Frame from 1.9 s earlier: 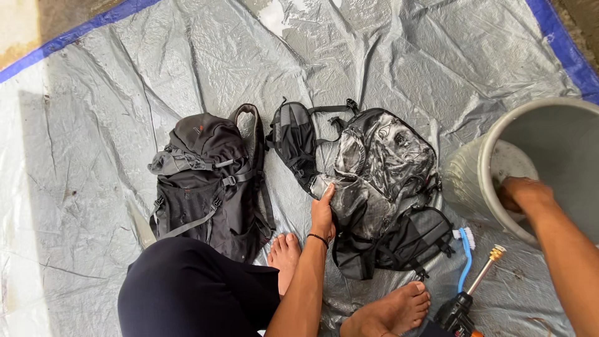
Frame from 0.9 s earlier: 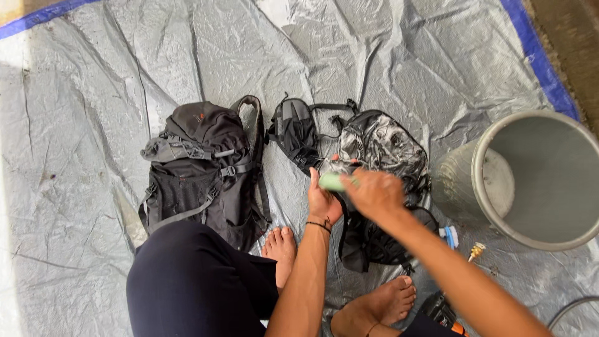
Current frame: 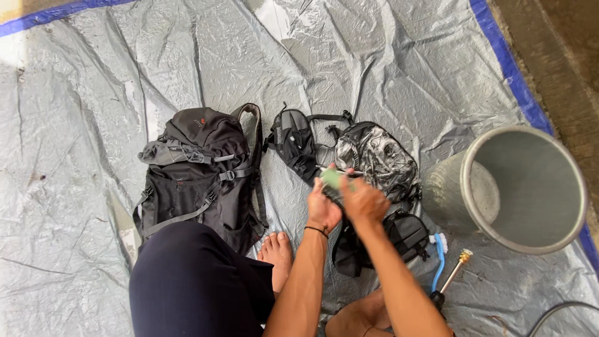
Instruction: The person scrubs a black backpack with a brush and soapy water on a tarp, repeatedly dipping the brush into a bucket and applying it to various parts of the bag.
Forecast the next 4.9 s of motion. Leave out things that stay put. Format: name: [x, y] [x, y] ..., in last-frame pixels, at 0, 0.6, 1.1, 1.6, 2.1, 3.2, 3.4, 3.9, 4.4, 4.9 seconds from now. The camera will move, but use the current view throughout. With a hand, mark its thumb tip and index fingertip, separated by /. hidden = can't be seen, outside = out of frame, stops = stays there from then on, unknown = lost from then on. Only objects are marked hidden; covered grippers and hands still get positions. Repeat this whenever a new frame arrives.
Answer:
green scrub brush: [335, 181] [353, 173] [325, 192] [367, 192] [345, 194] [326, 191] [337, 185] [326, 187] [319, 183] [327, 176]
soapy black backpack: [369, 176] [374, 176] [371, 184] [366, 189] [373, 192] [357, 185] [363, 180] [363, 179] [364, 178] [368, 179]
left hand: [319, 176]/[338, 170] [328, 175]/[353, 174] [321, 173]/[340, 177] [353, 191]/[326, 171] [340, 186]/[328, 195] [298, 214]/[272, 206] [309, 206]/[283, 189] [307, 207]/[290, 188] [313, 212]/[291, 181] [322, 215]/[293, 181]
right hand: [344, 184]/[354, 197] [361, 173]/[364, 188] [328, 195]/[341, 207] [372, 196]/[367, 207] [346, 199]/[348, 215] [322, 198]/[342, 201] [333, 191]/[352, 199] [324, 196]/[339, 198] [319, 190]/[337, 188] [322, 180]/[346, 182]

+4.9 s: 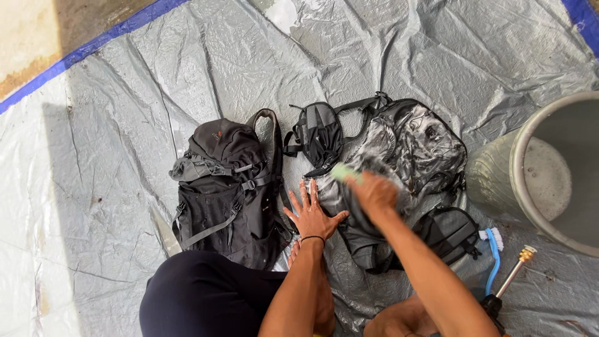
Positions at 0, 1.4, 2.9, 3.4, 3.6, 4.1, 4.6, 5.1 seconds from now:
green scrub brush: [348, 175] [391, 180] [380, 148] [385, 220] [413, 188] [563, 133] [542, 194] [393, 199]
soapy black backpack: [395, 173] [387, 181] [387, 180] [384, 183] [385, 184] [388, 181] stops
left hand: [347, 217]/[313, 183] [358, 221]/[356, 199] [323, 203]/[304, 180] [340, 221]/[311, 195] [341, 218]/[315, 205] [348, 212]/[345, 220] [358, 213]/[343, 213] [343, 183]/[337, 189]
right hand: [343, 180]/[371, 179] [388, 185]/[410, 199] [374, 163]/[396, 169] [386, 233]/[405, 232] [417, 197]/[431, 206] [572, 137]/[543, 170] [526, 185]/[505, 178] [414, 215]/[403, 221]

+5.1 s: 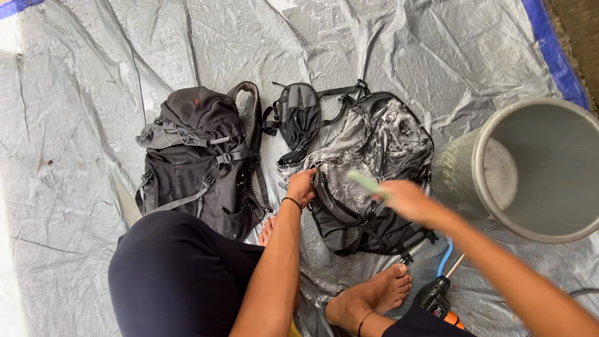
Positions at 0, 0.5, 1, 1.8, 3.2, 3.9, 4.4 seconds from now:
green scrub brush: [368, 183] [329, 202] [338, 203] [325, 181] [328, 181] [316, 213] [348, 194]
left hand: [321, 166]/[313, 173] [313, 179]/[317, 180] [308, 172]/[314, 185] [310, 168]/[312, 176] [314, 172]/[298, 153] [311, 170]/[300, 157] [326, 202]/[325, 185]
right hand: [385, 199]/[375, 205] [330, 213]/[344, 214] [337, 212]/[352, 201] [333, 174]/[345, 182] [332, 175]/[350, 185] [310, 211]/[328, 202] [347, 190]/[365, 200]

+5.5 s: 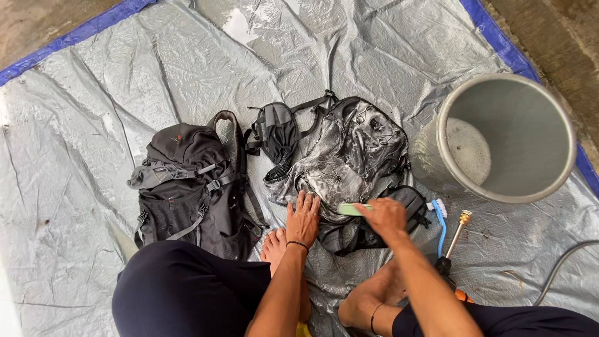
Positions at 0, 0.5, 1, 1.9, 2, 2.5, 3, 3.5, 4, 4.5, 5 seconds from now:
green scrub brush: [355, 209] [340, 212] [332, 218] [464, 162] [459, 161] [493, 123] [337, 207] [325, 216] [360, 188] [357, 192] [379, 139]
left hand: [320, 219]/[318, 201] [319, 220]/[318, 199] [322, 229]/[317, 200] [336, 225]/[337, 195] [335, 227]/[337, 196] [324, 229]/[325, 200] [324, 233]/[312, 205] [323, 234]/[310, 205] [321, 229]/[329, 203] [318, 227]/[321, 201] [333, 224]/[322, 208]
right hand: [354, 209]/[371, 218] [341, 212]/[358, 217] [327, 218]/[346, 213] [479, 165]/[484, 151] [462, 182]/[464, 187] [504, 113]/[496, 133] [325, 205]/[344, 198] [315, 219]/[336, 209] [356, 198]/[378, 201] [356, 207]/[377, 208] [376, 151]/[394, 158]

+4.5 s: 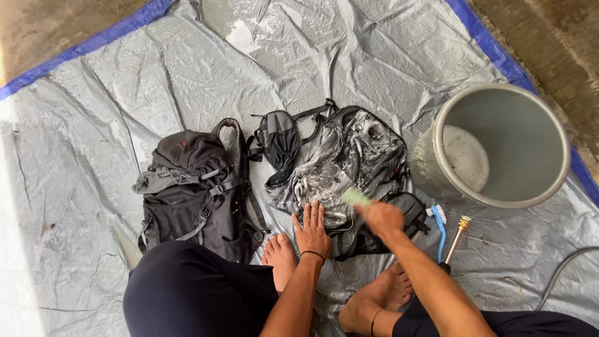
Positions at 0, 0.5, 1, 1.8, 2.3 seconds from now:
green scrub brush: [358, 199] [377, 147] [461, 148] [447, 172] [450, 164]
left hand: [319, 233]/[322, 209] [334, 231]/[323, 215] [343, 189]/[331, 180] [336, 165]/[327, 171] [359, 207]/[354, 175]
right hand: [356, 214]/[377, 215] [375, 159]/[393, 165] [462, 151]/[470, 167] [459, 186]/[459, 186] [474, 188]/[468, 188]

